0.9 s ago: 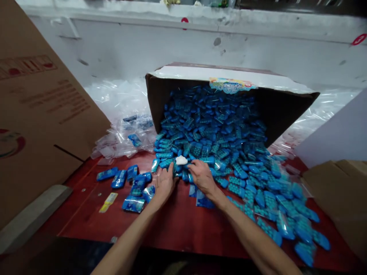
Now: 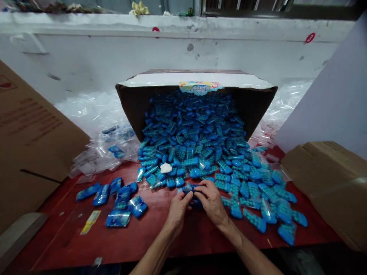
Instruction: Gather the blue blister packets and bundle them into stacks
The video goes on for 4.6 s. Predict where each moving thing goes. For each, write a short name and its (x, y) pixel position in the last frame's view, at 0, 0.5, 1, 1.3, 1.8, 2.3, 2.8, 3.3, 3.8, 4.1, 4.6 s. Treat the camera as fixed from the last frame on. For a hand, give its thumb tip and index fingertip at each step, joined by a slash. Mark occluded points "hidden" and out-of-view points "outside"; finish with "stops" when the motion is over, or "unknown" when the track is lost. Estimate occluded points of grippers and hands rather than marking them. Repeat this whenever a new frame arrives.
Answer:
blue printed plastic sleeve: (191, 190) (194, 186) (196, 187) (195, 188) (196, 188) (199, 186) (195, 191) (191, 191) (191, 189) stops
left hand: (193, 193)/(194, 192) (196, 190)/(196, 189) (196, 184)/(196, 185) (194, 184)/(194, 187) (195, 181)/(194, 185) (197, 185)/(196, 189) (189, 188)/(189, 192) (187, 189)/(189, 195) (186, 186)/(188, 191) stops
right hand: (197, 192)/(193, 191) (198, 186)/(199, 192) (197, 181)/(200, 186) (196, 181)/(199, 187) (195, 180)/(198, 185) (208, 178)/(209, 186) (214, 194)/(209, 184) (213, 189)/(213, 177) (210, 190)/(213, 178) (208, 191)/(212, 180) (207, 194)/(211, 181)

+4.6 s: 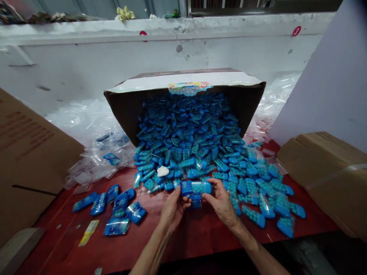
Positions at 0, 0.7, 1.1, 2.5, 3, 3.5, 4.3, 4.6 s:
blue blister packet: (201, 187) (195, 187) (194, 187) (208, 188) (206, 189) (204, 190) stops
left hand: (181, 186)/(184, 191) (185, 183)/(188, 185) (184, 183)/(187, 182) (186, 188)/(186, 190) (183, 187)/(185, 192) (184, 188)/(187, 188) (183, 191)/(184, 195) (184, 189)/(184, 195)
right hand: (204, 194)/(208, 181) (198, 190)/(197, 181) (200, 187)/(196, 175) (207, 182)/(203, 181) (208, 194)/(205, 186) (204, 196)/(200, 185) (207, 197)/(204, 187) (205, 198)/(201, 188)

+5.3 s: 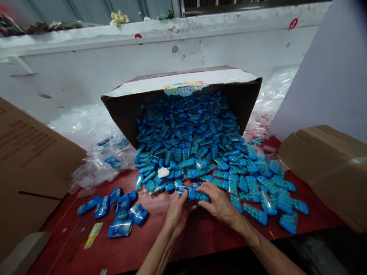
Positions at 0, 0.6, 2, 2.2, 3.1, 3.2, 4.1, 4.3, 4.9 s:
blue printed plastic sleeve: (187, 192) (185, 189) (190, 196) (191, 193) (190, 197) (184, 200) (81, 245) stops
left hand: (189, 190)/(190, 190) (190, 190)/(191, 189) (197, 199)/(200, 194) (196, 196)/(201, 193) (196, 203)/(200, 199) (184, 201)/(190, 197) (191, 198)/(192, 196) (191, 194)/(194, 194) (193, 190)/(194, 192)
right hand: (202, 202)/(195, 192) (200, 195)/(195, 184) (201, 209)/(194, 179) (199, 209)/(195, 178) (197, 215)/(190, 186) (198, 210)/(191, 186) (201, 191)/(198, 192) (196, 196)/(194, 190) (195, 188)/(196, 196)

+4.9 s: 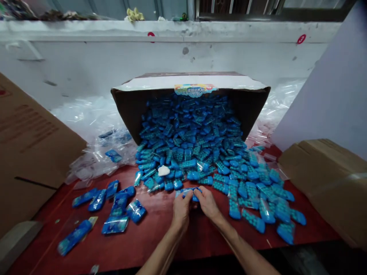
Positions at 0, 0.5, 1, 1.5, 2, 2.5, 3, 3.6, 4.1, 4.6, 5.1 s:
blue printed plastic sleeve: (189, 192) (191, 188) (187, 185) (188, 187) (187, 188) (190, 191) (192, 197) (193, 200) (192, 200) (193, 199) (104, 210)
blue blister packet: (205, 180) (206, 179) (203, 183) (202, 185) (200, 188) (196, 193) hidden hidden hidden hidden hidden
left hand: (193, 190)/(193, 193) (188, 185)/(189, 190) (182, 185)/(183, 190) (183, 185)/(184, 190) (182, 185)/(185, 186) (187, 187)/(188, 186) (190, 197)/(194, 191) (193, 199)/(199, 192) (193, 199)/(198, 192) (195, 198)/(199, 193) (122, 202)/(137, 194)
right hand: (195, 189)/(195, 196) (204, 183)/(204, 180) (204, 189)/(203, 180) (202, 192)/(200, 183) (201, 194)/(198, 184) (195, 198)/(190, 188) (200, 210)/(193, 177) (200, 220)/(193, 179) (197, 217)/(193, 180) (197, 217)/(193, 180) (197, 196)/(195, 194)

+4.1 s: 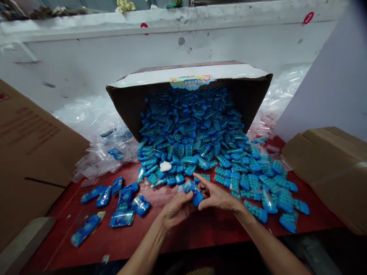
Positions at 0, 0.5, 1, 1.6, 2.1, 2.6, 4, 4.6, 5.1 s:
blue printed plastic sleeve: (194, 193) (195, 193) (110, 205) stops
blue blister packet: hidden hidden hidden hidden hidden hidden (205, 175) (204, 181) (203, 187)
left hand: (194, 193)/(199, 186) (197, 192)/(201, 187) (127, 198)/(141, 190) (189, 189)/(185, 188) (188, 192)/(185, 192) (190, 187)/(192, 187) (185, 190)/(187, 194) (188, 187)/(191, 194) (189, 186)/(191, 188)
right hand: (199, 210)/(194, 174) (199, 210)/(194, 175) (199, 190)/(197, 188) (198, 188)/(197, 189) (199, 188)/(199, 191) (195, 188)/(194, 183) (205, 180)/(205, 173) (204, 186)/(203, 170) (202, 192)/(203, 181)

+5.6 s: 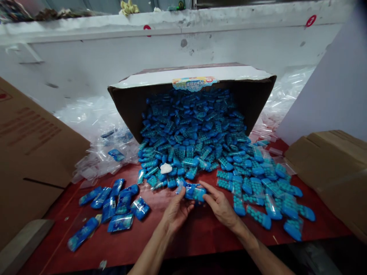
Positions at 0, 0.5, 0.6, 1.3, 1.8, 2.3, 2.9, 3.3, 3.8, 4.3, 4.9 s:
blue printed plastic sleeve: (193, 192) (196, 199) (195, 200) (195, 201) (196, 201) (188, 200) (123, 201) stops
left hand: (186, 188)/(190, 189) (191, 196)/(196, 188) (191, 197)/(195, 190) (196, 197)/(200, 195) (194, 197)/(199, 196) (189, 199)/(195, 195) (152, 195)/(157, 191) (187, 203)/(189, 196) (187, 197)/(187, 194) (188, 195)/(189, 196) (188, 187)/(190, 188)
right hand: (203, 196)/(197, 183) (198, 218)/(199, 178) (198, 224)/(198, 177) (199, 222)/(199, 178) (200, 217)/(201, 179) (193, 212)/(195, 184) (192, 179)/(192, 173) (202, 181)/(199, 175) (199, 187)/(197, 187) (199, 187)/(199, 186) (194, 188)/(192, 186)

